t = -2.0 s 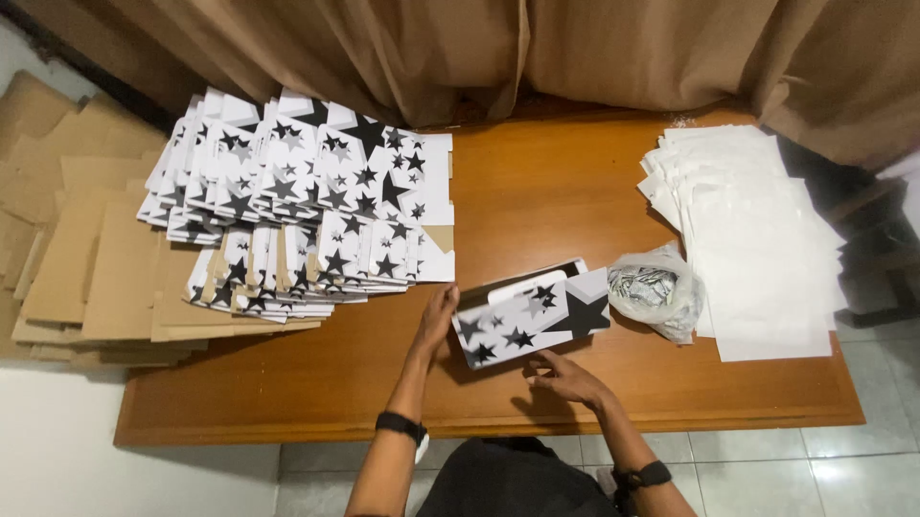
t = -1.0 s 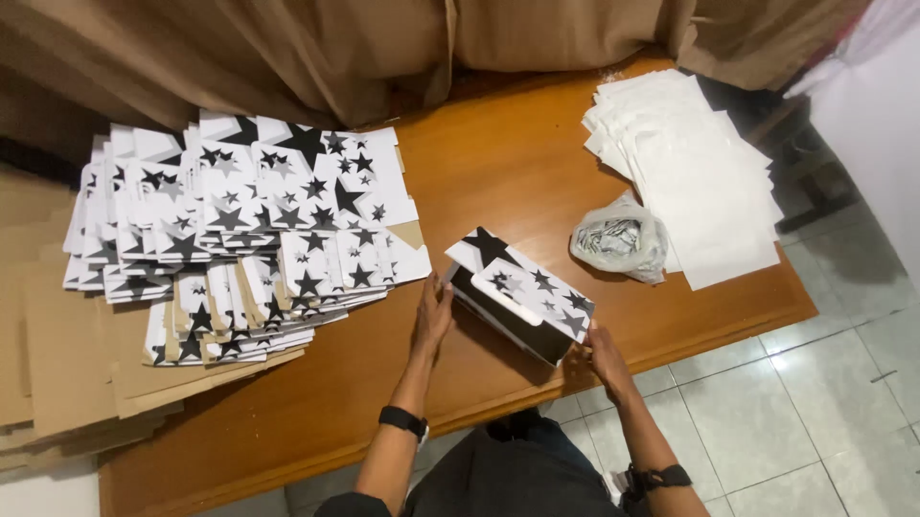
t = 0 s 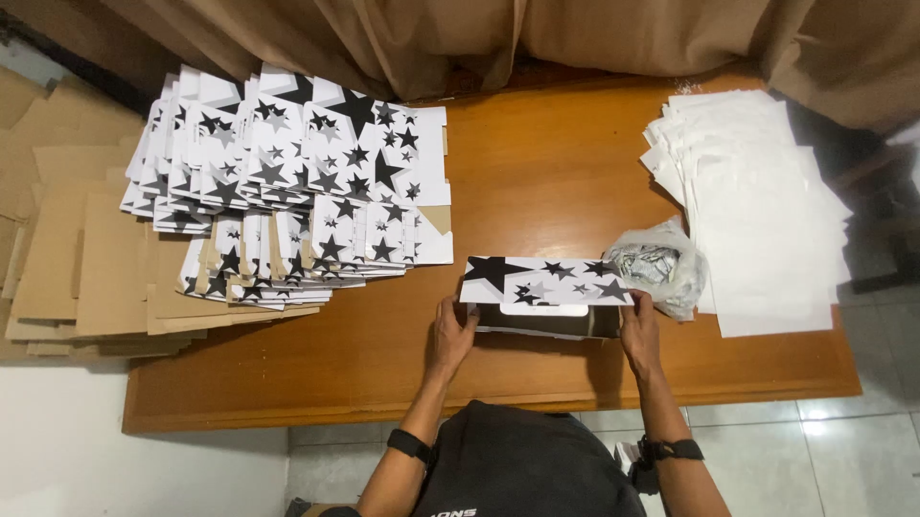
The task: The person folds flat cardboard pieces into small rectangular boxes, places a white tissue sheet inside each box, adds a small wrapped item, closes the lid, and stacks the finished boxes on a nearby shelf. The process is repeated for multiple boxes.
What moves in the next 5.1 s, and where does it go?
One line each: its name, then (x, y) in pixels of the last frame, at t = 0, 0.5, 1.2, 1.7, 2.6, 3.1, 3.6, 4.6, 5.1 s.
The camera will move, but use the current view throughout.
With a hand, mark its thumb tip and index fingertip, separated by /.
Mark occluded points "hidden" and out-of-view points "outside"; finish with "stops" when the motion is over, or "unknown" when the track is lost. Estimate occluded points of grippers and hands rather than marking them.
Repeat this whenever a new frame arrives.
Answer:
star-patterned cardboard box: (546, 297) (541, 288) (538, 275) (540, 281) (536, 270) stops
white tissue sheet: (765, 244) (765, 244) (765, 244) (765, 244) (765, 244) (765, 244) (749, 239) (745, 238) (792, 240)
left hand: (475, 312)/(456, 296) (487, 290)/(462, 259) (484, 292)/(458, 268) (497, 326)/(472, 291) (541, 311)/(530, 285) (683, 294)/(668, 280) (714, 301)/(689, 289) (732, 317)/(706, 297) (757, 264)/(740, 257)
right hand: (629, 301)/(621, 293) (608, 299)/(609, 253) (589, 298)/(619, 257) (575, 326)/(613, 276) (627, 332)/(658, 310) (751, 307)/(770, 295) (771, 284)/(798, 270) (758, 279)/(780, 279) (825, 266)/(826, 264)

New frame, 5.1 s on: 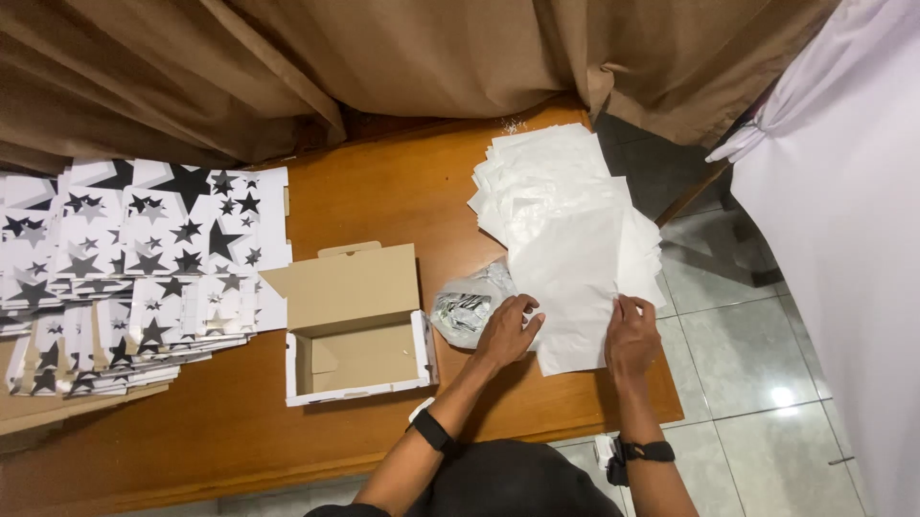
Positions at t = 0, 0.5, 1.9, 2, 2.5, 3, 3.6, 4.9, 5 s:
white tissue sheet: (571, 287) (523, 314) (353, 352) (358, 347) (363, 339) (358, 338) (385, 352) (372, 356) (365, 357)
left hand: (542, 315)/(534, 306) (493, 337)/(506, 335) (270, 324)/(267, 322) (278, 320)/(274, 318) (289, 313)/(285, 310) (339, 353)/(342, 328) (370, 382)/(364, 333) (375, 342)/(371, 322) (385, 342)/(382, 322)
right hand: (616, 305)/(620, 301) (505, 354)/(499, 341) (409, 292)/(432, 296) (416, 294)/(440, 306) (417, 289)/(437, 294) (381, 349)/(362, 328) (399, 367)/(381, 328) (379, 354)/(369, 339) (381, 351)/(374, 338)

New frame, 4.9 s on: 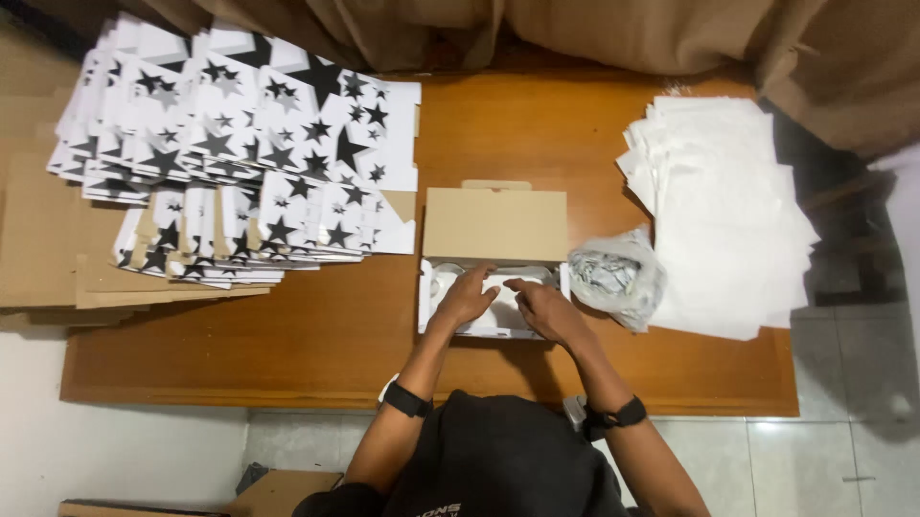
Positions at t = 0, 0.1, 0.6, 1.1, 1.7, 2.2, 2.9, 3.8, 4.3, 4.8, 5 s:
star-patterned cardboard box: (494, 269) (494, 269) (494, 269) (494, 269) (494, 269) (494, 269) (494, 269) (493, 276) (494, 294) stops
small wrapped packet: hidden hidden hidden (604, 286) (634, 273) (556, 279) (488, 293) (488, 293) hidden hidden hidden
left hand: (497, 289)/(492, 268) (519, 291)/(513, 270) (599, 295)/(594, 286) (603, 302)/(596, 282) (627, 262)/(633, 271) (549, 283)/(547, 277) (458, 282)/(458, 273) (403, 232)/(420, 240) (425, 294)/(417, 284) (451, 332)/(430, 296) (451, 325)/(432, 299)
right hand: (522, 303)/(509, 285) (538, 300)/(527, 285) (630, 296)/(622, 277) (617, 292)/(618, 279) (655, 272)/(652, 269) (567, 288)/(569, 267) (507, 288)/(499, 277) (599, 223)/(568, 227) (558, 292)/(575, 270) (519, 335)/(546, 283) (517, 332)/(543, 285)

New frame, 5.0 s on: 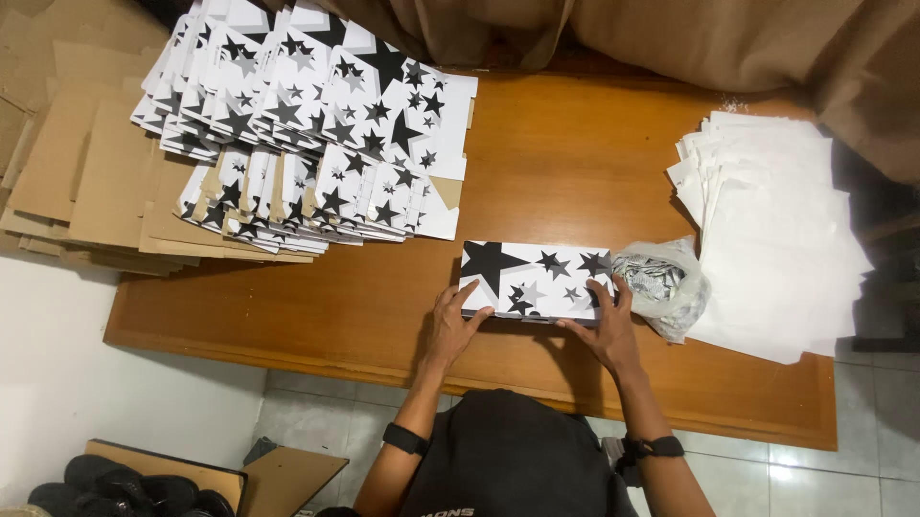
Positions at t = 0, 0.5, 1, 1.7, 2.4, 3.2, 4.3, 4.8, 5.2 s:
left hand: (492, 309)/(475, 282) (492, 312)/(475, 286) (490, 313)/(477, 286) (499, 318)/(508, 309) (499, 320)/(506, 313) (520, 325)/(522, 301) (522, 321)/(519, 303) (566, 361)/(548, 328) (594, 372)/(528, 341)
right hand: (558, 324)/(589, 281) (559, 325)/(590, 286) (563, 324)/(596, 283) (562, 323)/(596, 285) (542, 329)/(537, 310) (536, 332)/(530, 315) (540, 319)/(546, 300) (591, 255)/(600, 237) (601, 301)/(587, 266)

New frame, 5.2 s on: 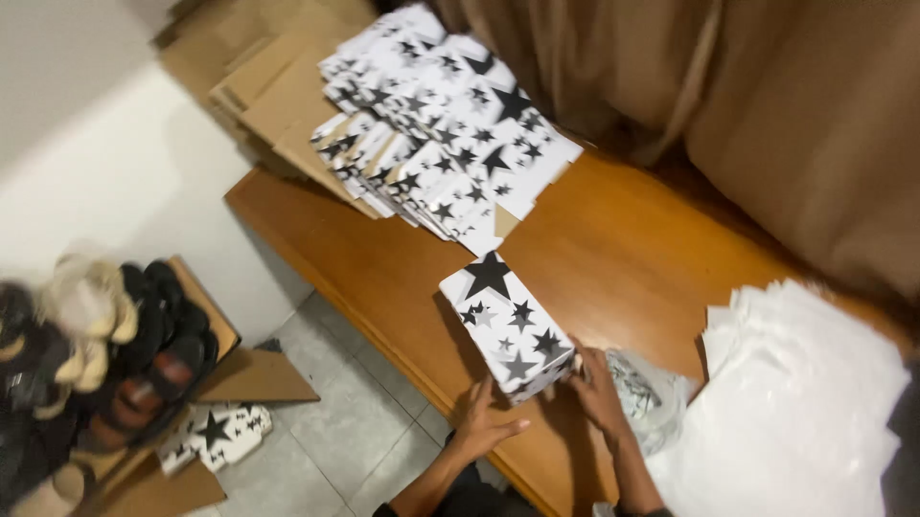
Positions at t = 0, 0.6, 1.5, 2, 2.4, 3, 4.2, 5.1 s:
star-patterned cardboard box: (506, 325) (399, 376) outside outside outside hidden hidden hidden
left hand: (527, 426)/(489, 369) (409, 452)/(379, 423) outside outside outside unknown
right hand: (567, 370)/(572, 336) (453, 434)/(454, 370) outside outside outside outside unknown

